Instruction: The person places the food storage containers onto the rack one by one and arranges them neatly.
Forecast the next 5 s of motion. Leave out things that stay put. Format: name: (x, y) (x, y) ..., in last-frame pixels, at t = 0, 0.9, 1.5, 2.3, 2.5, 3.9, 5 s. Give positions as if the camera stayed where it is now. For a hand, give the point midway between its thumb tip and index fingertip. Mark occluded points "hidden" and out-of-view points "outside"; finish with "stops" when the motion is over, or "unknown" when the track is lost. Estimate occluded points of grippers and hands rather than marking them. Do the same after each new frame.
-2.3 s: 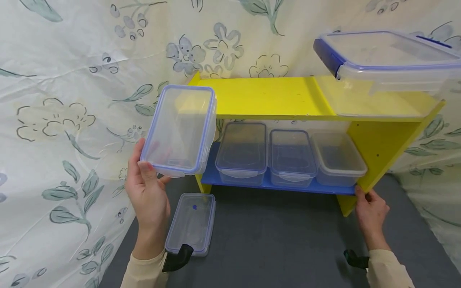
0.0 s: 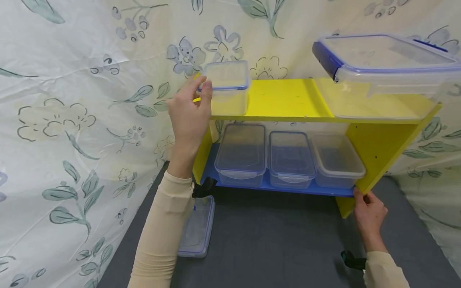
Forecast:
clear container with blue-rimmed lid: (225, 87) (281, 82) (296, 81) stops
left hand: (209, 77) (273, 73) (288, 72) (273, 69) (267, 77) (219, 170) (183, 209)

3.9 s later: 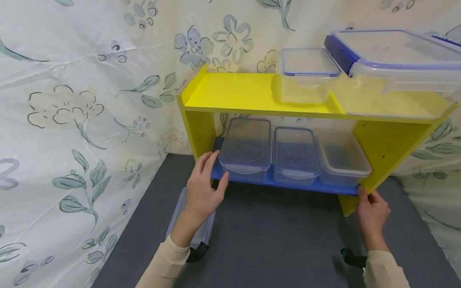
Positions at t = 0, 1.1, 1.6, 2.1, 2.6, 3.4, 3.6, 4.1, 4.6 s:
clear container with blue vent on lid: (192, 218) (192, 218) (196, 218) (198, 218) (207, 218) (201, 217) (198, 214) (197, 212) (192, 207)
left hand: (225, 163) (187, 201) (180, 212) (184, 217) (189, 219) (182, 218) (177, 216) (171, 216) (163, 215)

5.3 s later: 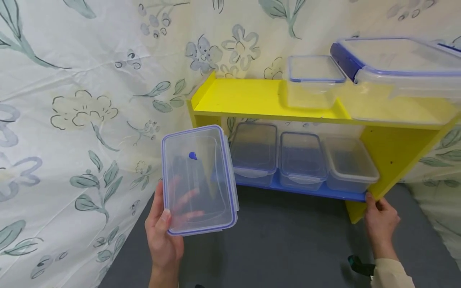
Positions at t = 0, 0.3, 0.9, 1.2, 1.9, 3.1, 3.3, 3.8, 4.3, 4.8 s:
clear container with blue vent on lid: (200, 181) (202, 165) (217, 141) (220, 130) (227, 118) (240, 97) (242, 96) (248, 94) (251, 87) (257, 82)
left hand: (167, 195) (167, 181) (182, 153) (184, 141) (191, 114) (208, 77) (206, 80) (236, 88) (241, 82) (248, 76)

